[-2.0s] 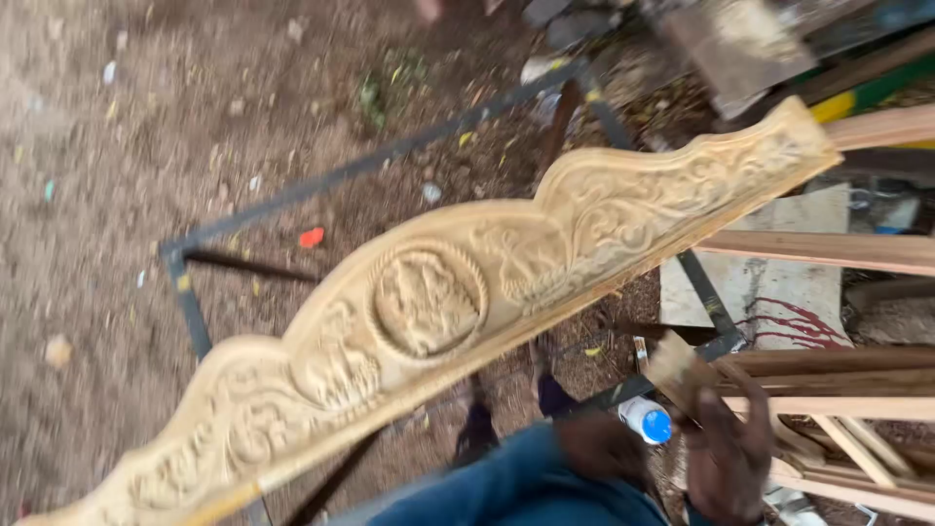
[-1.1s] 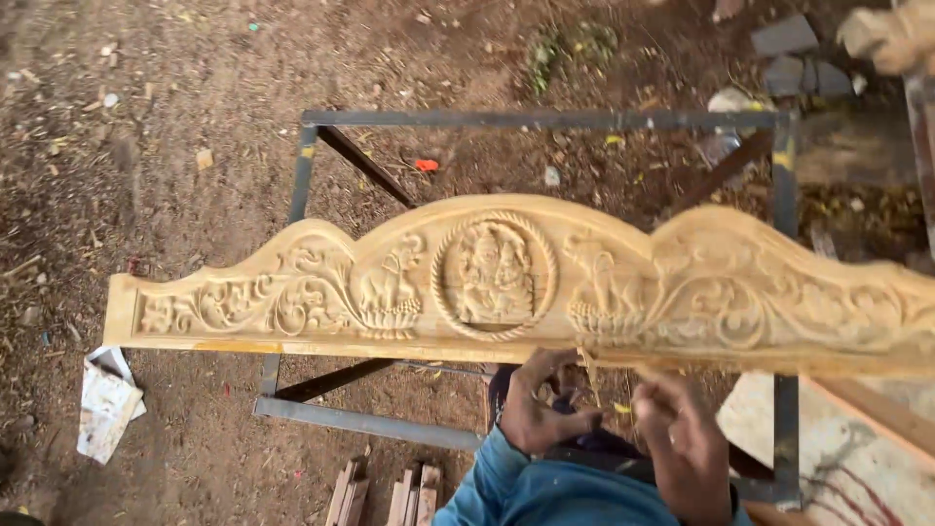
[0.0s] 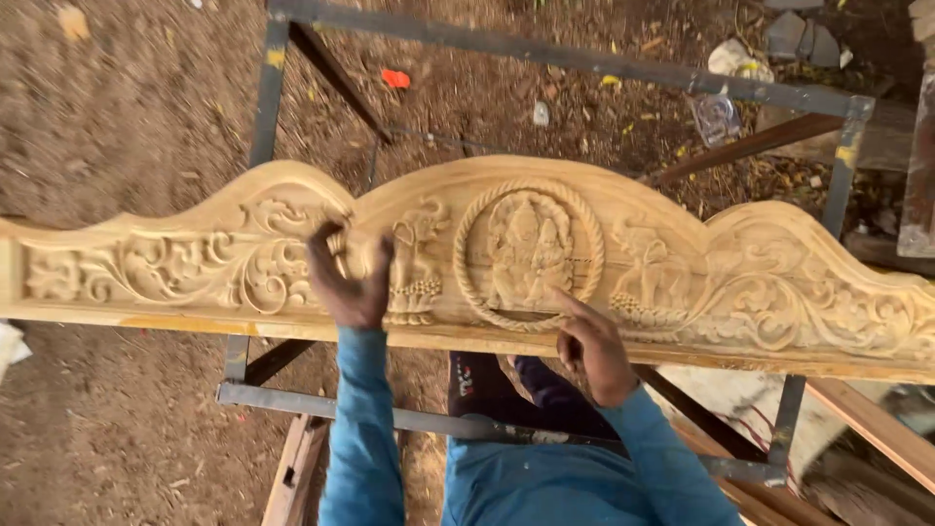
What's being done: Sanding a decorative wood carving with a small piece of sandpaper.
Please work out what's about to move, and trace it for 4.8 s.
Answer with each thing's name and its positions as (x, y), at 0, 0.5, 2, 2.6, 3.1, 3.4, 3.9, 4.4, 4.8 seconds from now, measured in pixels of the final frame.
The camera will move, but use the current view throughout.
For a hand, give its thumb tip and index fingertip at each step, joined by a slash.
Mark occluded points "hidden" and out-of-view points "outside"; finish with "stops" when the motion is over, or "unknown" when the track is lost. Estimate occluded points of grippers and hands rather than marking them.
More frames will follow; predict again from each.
small flat sandpaper-like piece with tan paste: (355, 240) (348, 184) (341, 171) (341, 173) (338, 168) (342, 170) (372, 196) (562, 331) (542, 315)
left hand: (384, 236)/(338, 221) (380, 188)/(336, 180) (381, 186)/(339, 180) (381, 180)/(340, 183) (378, 181)/(336, 176) (380, 184)/(339, 181) (405, 231)/(363, 201) (569, 360)/(552, 288) (550, 350)/(521, 287)
right hand: (570, 322)/(553, 292) (566, 321)/(557, 288) (562, 312)/(546, 280) (619, 295)/(601, 269) (610, 297)/(596, 262) (609, 290)/(587, 264) (631, 265)/(616, 240) (613, 374)/(576, 324) (641, 360)/(594, 352)

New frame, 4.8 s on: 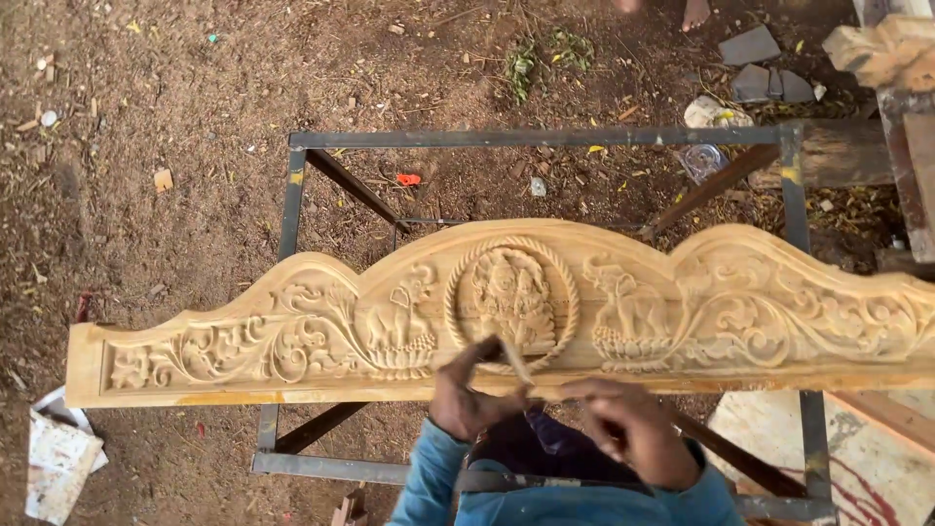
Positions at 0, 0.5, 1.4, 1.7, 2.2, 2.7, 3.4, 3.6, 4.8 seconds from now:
small flat sandpaper-like piece with tan paste: (516, 361) (344, 254) (355, 256) (349, 254) (346, 254) (348, 253) (348, 254) stops
left hand: (526, 392)/(496, 337) (376, 257)/(339, 258) (384, 264)/(346, 265) (380, 258)/(342, 263) (377, 257)/(341, 262) (381, 255)/(344, 262) (380, 261)/(345, 265) (380, 265)/(343, 266) (375, 268)/(342, 269)
right hand: (605, 396)/(564, 391) (595, 336)/(577, 311) (599, 336)/(592, 314) (594, 341)/(584, 324) (592, 349)/(573, 314) (598, 355)/(594, 309) (602, 346)/(593, 309) (586, 360)/(595, 312) (585, 354)/(588, 306)

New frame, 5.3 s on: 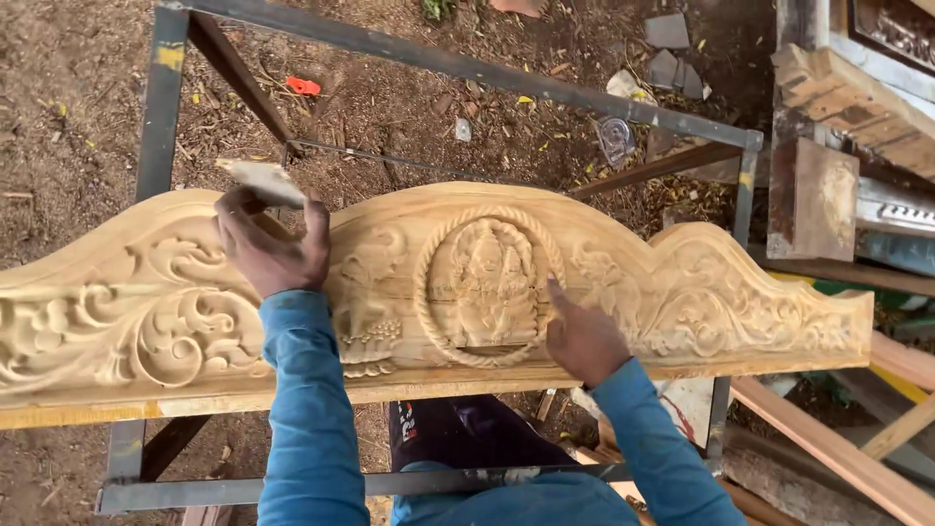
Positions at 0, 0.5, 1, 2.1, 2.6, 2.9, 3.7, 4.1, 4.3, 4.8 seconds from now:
small flat sandpaper-like piece with tan paste: (264, 183) (251, 184) (250, 179) (493, 367) (461, 343) (280, 204) (309, 179) (306, 182) (309, 174) (307, 173)
left hand: (314, 194)/(257, 191) (302, 194)/(247, 194) (299, 189)/(241, 191) (522, 398)/(489, 329) (469, 372)/(433, 315) (332, 222)/(268, 197) (346, 202)/(290, 181) (355, 194)/(290, 183) stops
right hand: (556, 321)/(552, 276) (563, 334)/(558, 293) (572, 332)/(565, 287) (580, 412)/(532, 364) (603, 398)/(560, 367) (581, 344)/(562, 305) (585, 324)/(579, 301) (559, 349)/(571, 291) (556, 353)/(573, 291) (569, 336)/(567, 287)

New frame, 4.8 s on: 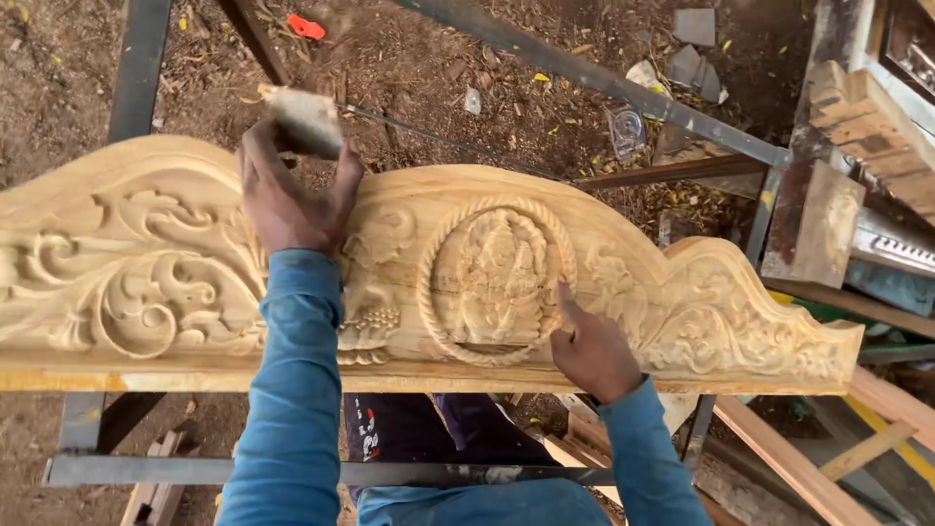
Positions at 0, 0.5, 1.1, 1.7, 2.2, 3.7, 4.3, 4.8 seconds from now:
small flat sandpaper-like piece with tan paste: (304, 120) (297, 119) (292, 131) (291, 124) (292, 119) (280, 109) (282, 121) (285, 143)
left hand: (349, 147)/(285, 128) (341, 145)/(276, 123) (339, 155)/(271, 132) (345, 151)/(275, 123) (337, 146)/(269, 121) (329, 139)/(259, 117) (328, 146)/(263, 130) (331, 185)/(260, 144)
right hand: (559, 331)/(564, 281) (562, 332)/(560, 281) (561, 344)/(552, 299) (587, 311)/(570, 294) (552, 325)/(542, 289) (546, 332)/(543, 293) (523, 336)/(538, 337) (635, 368)/(620, 341)

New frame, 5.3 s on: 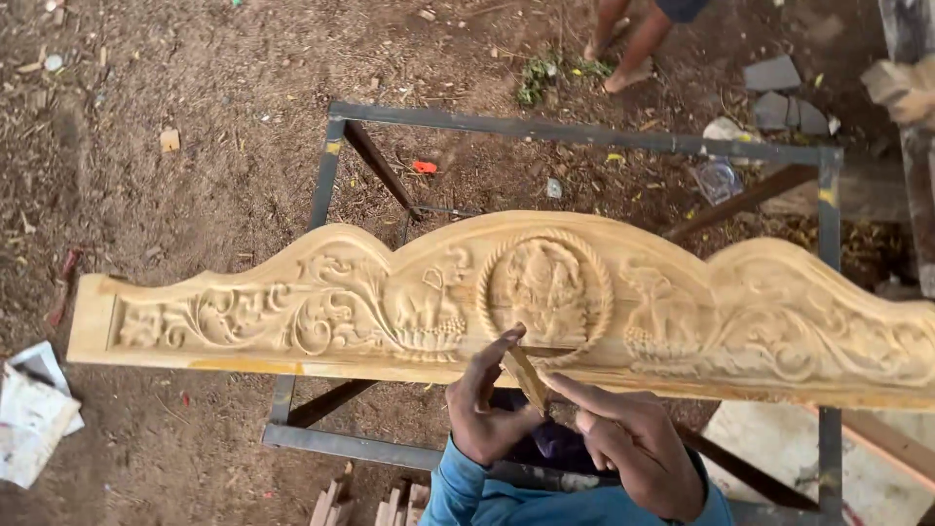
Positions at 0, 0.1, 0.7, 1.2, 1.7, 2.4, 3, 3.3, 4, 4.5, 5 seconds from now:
small flat sandpaper-like piece with tan paste: (524, 377) (536, 388) (378, 219) (393, 213) stops
left hand: (546, 401)/(511, 337) (557, 409)/(522, 340) (408, 228)/(362, 212) (421, 229)/(386, 214) (419, 224)/(385, 211) (415, 223)/(383, 212) (417, 223)/(387, 215) (417, 224)/(383, 214) (418, 222)/(384, 213) (419, 230)/(385, 219) (418, 229)/(389, 222)
right hand: (590, 411)/(560, 367) (582, 412)/(547, 369) (638, 345)/(618, 323) (605, 346)/(595, 317) (629, 325)/(610, 302) (596, 341)/(587, 313) (600, 317)/(599, 310) (595, 327)/(589, 299) (611, 328)/(596, 305) (598, 341)/(578, 306) (611, 337)/(600, 309)

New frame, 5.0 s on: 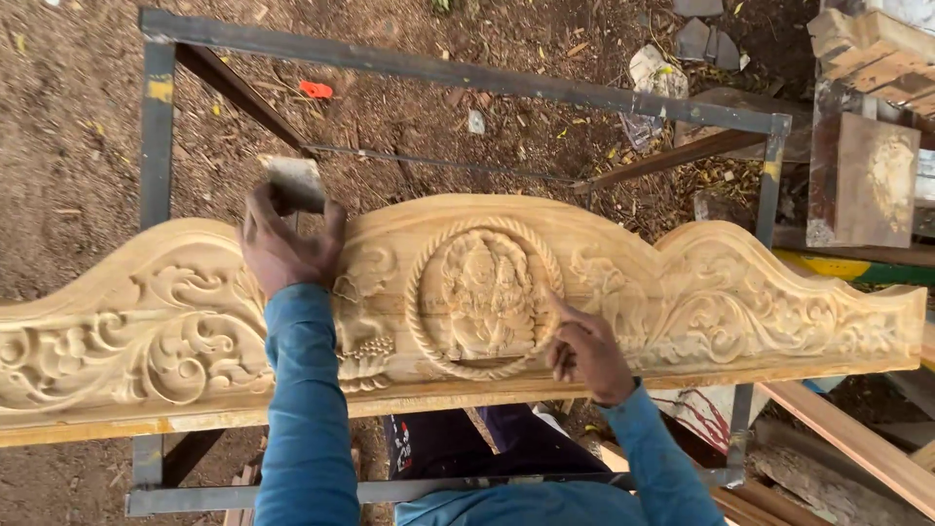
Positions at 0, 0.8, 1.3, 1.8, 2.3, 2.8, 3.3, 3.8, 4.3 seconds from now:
right hand: (563, 326)/(551, 290) (560, 326)/(539, 295) (553, 339)/(532, 299) (561, 333)/(543, 312) (562, 336)/(554, 299) (586, 325)/(562, 304) (583, 325)/(561, 298) (563, 330)/(543, 297) (564, 339)/(543, 315)

